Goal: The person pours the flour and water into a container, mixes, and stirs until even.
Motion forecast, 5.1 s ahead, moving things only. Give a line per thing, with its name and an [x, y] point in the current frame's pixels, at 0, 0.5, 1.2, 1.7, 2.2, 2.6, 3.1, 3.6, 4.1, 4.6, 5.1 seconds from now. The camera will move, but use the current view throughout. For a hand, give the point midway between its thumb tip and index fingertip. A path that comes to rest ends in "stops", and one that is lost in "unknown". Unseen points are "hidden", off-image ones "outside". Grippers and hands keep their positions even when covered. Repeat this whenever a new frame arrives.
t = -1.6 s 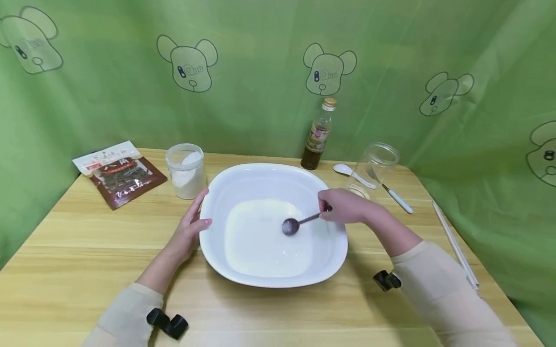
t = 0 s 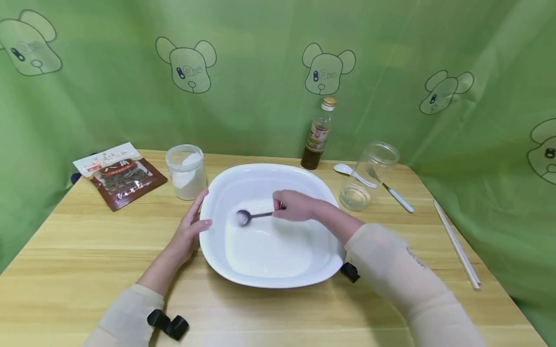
dark brown long-handled spoon: [261, 215] [311, 227] [275, 243] [297, 210] [261, 234] [300, 226] [257, 221] [302, 229] [267, 200] [286, 247] [291, 197]
right hand: [291, 213] [337, 218] [309, 231] [324, 206] [295, 228] [328, 219] [291, 218] [328, 220] [295, 199] [316, 231] [316, 194]

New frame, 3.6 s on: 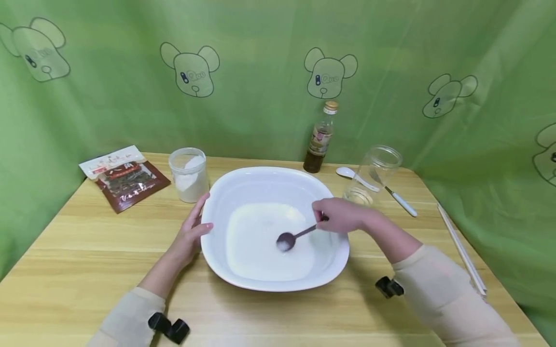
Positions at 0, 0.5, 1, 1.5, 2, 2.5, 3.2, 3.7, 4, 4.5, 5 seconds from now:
dark brown long-handled spoon: [303, 232] [269, 203] [287, 250] [292, 200] [262, 201] [283, 250] [257, 219] [305, 235] [293, 207] [278, 244] [283, 208]
right hand: [329, 224] [296, 202] [317, 235] [318, 198] [287, 199] [313, 233] [290, 218] [332, 223] [319, 205] [311, 231] [310, 207]

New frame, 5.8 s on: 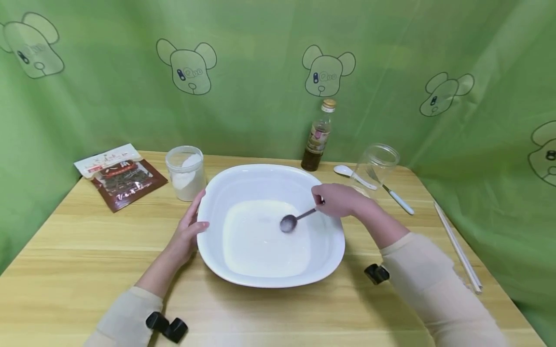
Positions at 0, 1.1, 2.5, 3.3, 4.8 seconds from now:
dark brown long-handled spoon: [304, 215] [298, 209] [299, 232] [259, 247] [302, 228]
right hand: [329, 207] [325, 204] [328, 221] [292, 237] [327, 225]

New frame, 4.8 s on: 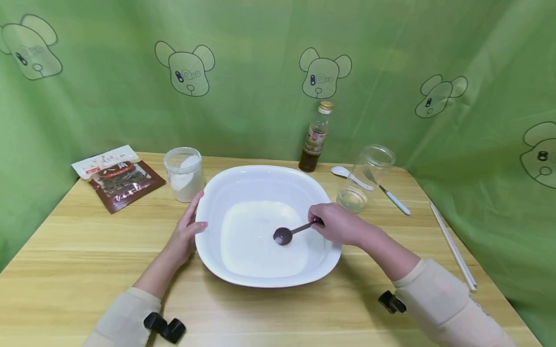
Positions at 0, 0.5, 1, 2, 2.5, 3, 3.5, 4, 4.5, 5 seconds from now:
dark brown long-handled spoon: [300, 228] [302, 227] [304, 217] [312, 194] [342, 176] [379, 181] [371, 210] [360, 220] [357, 222] [353, 222]
right hand: [324, 225] [328, 224] [331, 216] [347, 197] [380, 184] [414, 194] [403, 219] [389, 226] [383, 227] [377, 227]

